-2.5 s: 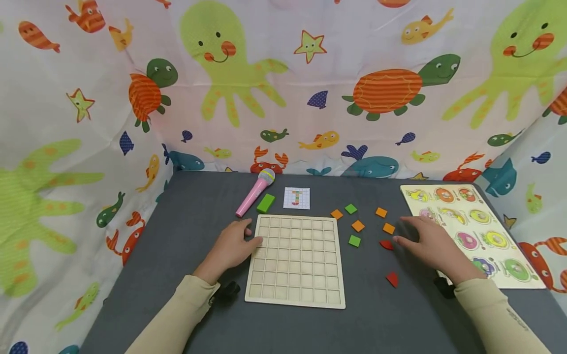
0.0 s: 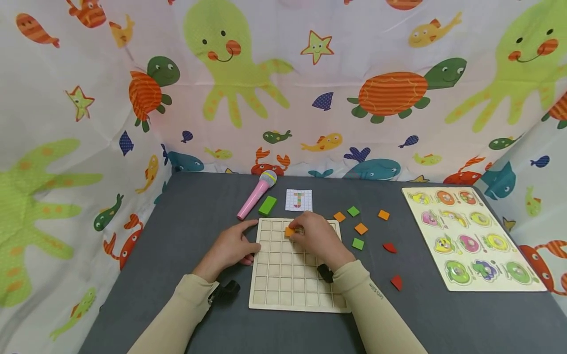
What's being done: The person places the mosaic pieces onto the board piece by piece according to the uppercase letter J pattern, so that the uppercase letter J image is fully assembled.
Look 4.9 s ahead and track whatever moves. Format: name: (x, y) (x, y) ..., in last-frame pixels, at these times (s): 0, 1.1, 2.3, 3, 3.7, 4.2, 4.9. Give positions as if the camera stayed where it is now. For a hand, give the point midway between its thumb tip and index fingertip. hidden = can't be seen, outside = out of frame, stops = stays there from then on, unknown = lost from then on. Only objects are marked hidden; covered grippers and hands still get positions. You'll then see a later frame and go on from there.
orange square tile: (384, 214) (384, 214) (384, 214) (383, 214) (355, 220) (316, 232) (309, 235)
right hand: (291, 232) (290, 235) (375, 215) (384, 215) (358, 221) (319, 233) (313, 235)

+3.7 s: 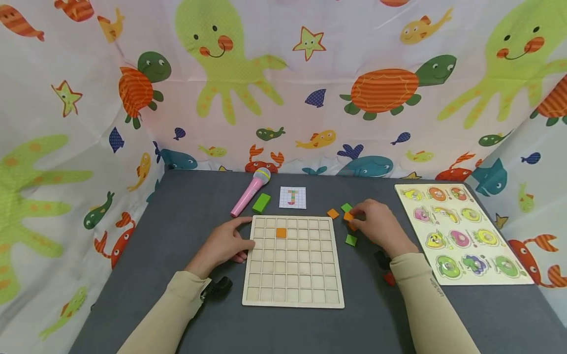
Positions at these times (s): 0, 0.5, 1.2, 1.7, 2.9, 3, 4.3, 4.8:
orange square tile: (348, 216) (309, 229) (302, 232) stops
green square tile: (351, 240) hidden hidden hidden hidden hidden (350, 239) (322, 231)
right hand: (351, 217) (312, 230) (306, 232) (306, 232) (308, 232) (312, 231) (353, 240) (327, 233)

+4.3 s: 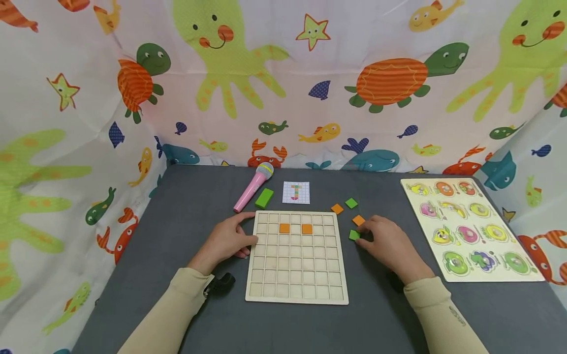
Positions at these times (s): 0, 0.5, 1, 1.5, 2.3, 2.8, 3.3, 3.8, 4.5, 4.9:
green square tile: (354, 235) (325, 227) (299, 226) stops
right hand: (358, 236) (331, 228) (304, 227) (299, 229) (299, 229) (300, 228) (334, 214) (339, 209) (340, 208) (333, 215)

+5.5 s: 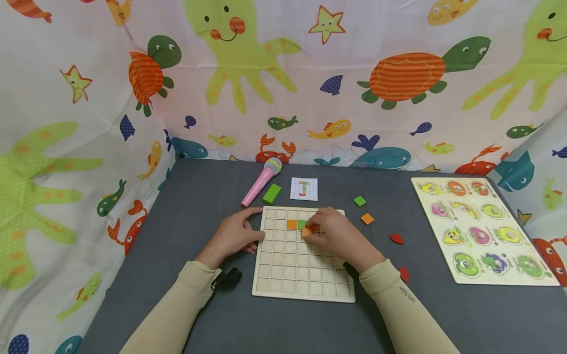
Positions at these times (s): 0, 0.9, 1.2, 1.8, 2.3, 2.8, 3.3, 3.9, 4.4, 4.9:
green square tile: (360, 201) (360, 201) (360, 201) (360, 201) (360, 201) (360, 201) (360, 201) (357, 203) (325, 227) (305, 244)
right hand: (309, 233) (305, 237) (305, 237) (306, 237) (319, 226) (353, 204) (363, 203) (360, 206) (330, 228) (310, 245)

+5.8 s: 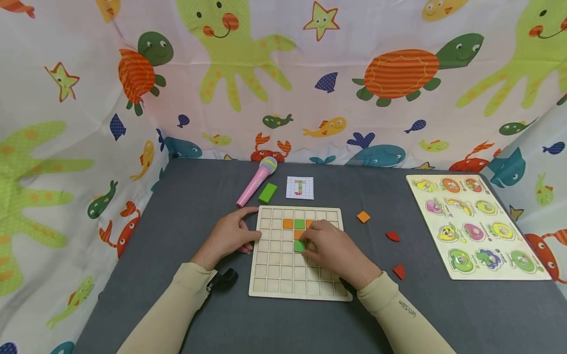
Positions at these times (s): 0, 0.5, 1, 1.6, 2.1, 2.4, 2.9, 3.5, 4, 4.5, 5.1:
orange square tile: (363, 216) (363, 216) (363, 216) (363, 216) (363, 216) (363, 216) (363, 217) (336, 225) (304, 254) (300, 257) (300, 258)
right hand: (305, 247) (305, 247) (306, 248) (339, 226) (365, 218) (365, 218) (365, 219) (339, 228) (308, 254) (306, 257) (305, 259)

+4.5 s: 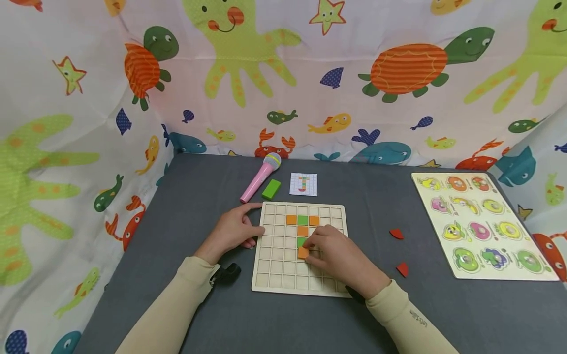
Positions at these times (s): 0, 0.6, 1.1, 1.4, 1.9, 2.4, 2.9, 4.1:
red quarter-circle tile: (403, 269) (403, 269) (403, 269) (403, 269) (403, 269) (403, 269) (403, 269) (364, 258)
right hand: (309, 253) (308, 256) (307, 255) (307, 255) (322, 248) (384, 260) (405, 272) (362, 257)

